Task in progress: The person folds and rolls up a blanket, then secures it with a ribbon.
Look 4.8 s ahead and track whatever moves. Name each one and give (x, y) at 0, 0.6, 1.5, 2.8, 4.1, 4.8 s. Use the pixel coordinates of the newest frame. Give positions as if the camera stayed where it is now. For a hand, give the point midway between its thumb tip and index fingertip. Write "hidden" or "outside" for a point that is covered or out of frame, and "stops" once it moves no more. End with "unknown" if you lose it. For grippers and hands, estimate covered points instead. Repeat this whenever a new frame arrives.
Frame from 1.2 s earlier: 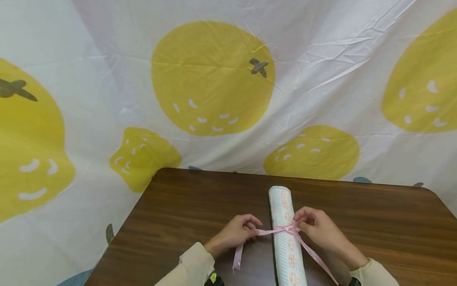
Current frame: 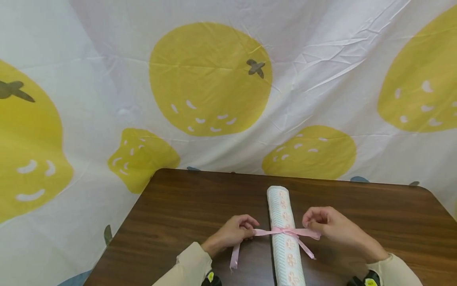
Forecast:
left hand: (258, 225) (258, 224) (257, 223) (249, 217) (249, 222) (269, 227)
right hand: (303, 220) (311, 223) (322, 229) (326, 231) (322, 239) (322, 239)

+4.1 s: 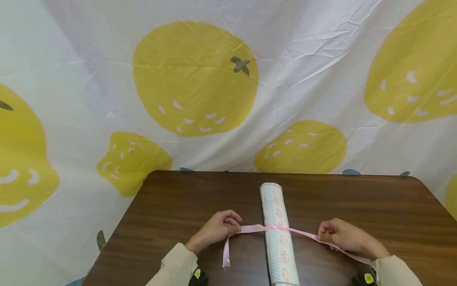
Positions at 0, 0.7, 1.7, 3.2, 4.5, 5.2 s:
pink ribbon: (278, 228) (278, 227) (278, 227) (278, 226) (274, 223) (271, 220)
left hand: (243, 221) (263, 224) (270, 221) (271, 219) (271, 217) (270, 205)
right hand: (315, 234) (316, 234) (315, 234) (290, 205) (274, 216) (271, 217)

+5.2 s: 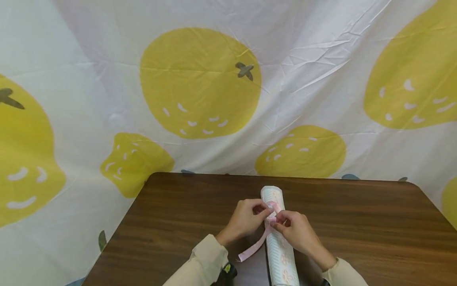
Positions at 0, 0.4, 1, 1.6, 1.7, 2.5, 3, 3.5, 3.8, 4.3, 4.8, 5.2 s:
pink ribbon: (272, 222) (273, 222) (273, 223) (271, 226) (271, 227) (279, 228) (281, 228) (274, 224) (274, 226) (273, 227) (276, 228) (280, 230)
left hand: (271, 207) (268, 198) (255, 200) (259, 221) (264, 226) (298, 253) (279, 230) (274, 212) (275, 212) (273, 210) (275, 215) (277, 221)
right hand: (272, 219) (273, 220) (274, 217) (275, 214) (275, 214) (277, 214) (277, 216) (274, 217) (273, 219) (277, 228) (280, 229) (285, 228)

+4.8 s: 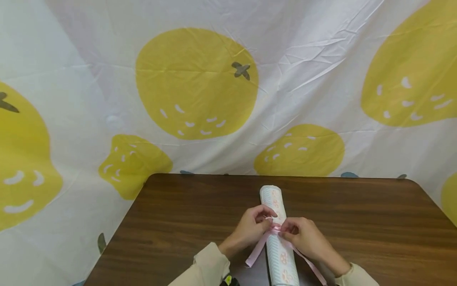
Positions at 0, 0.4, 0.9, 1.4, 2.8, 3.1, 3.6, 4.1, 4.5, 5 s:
left hand: (274, 215) (276, 221) (277, 224) (275, 224) (275, 218) (275, 218) (274, 220) (275, 219) (272, 217) (271, 216)
right hand: (280, 229) (284, 227) (283, 226) (276, 222) (278, 219) stops

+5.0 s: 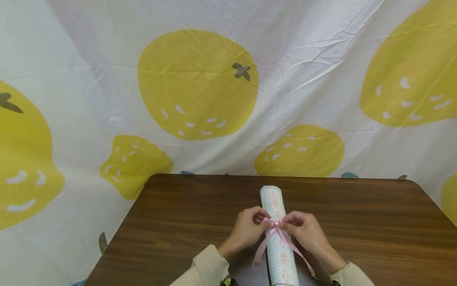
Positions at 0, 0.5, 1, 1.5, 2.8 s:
right hand: (280, 220) (284, 215) (287, 213) (290, 212) unknown

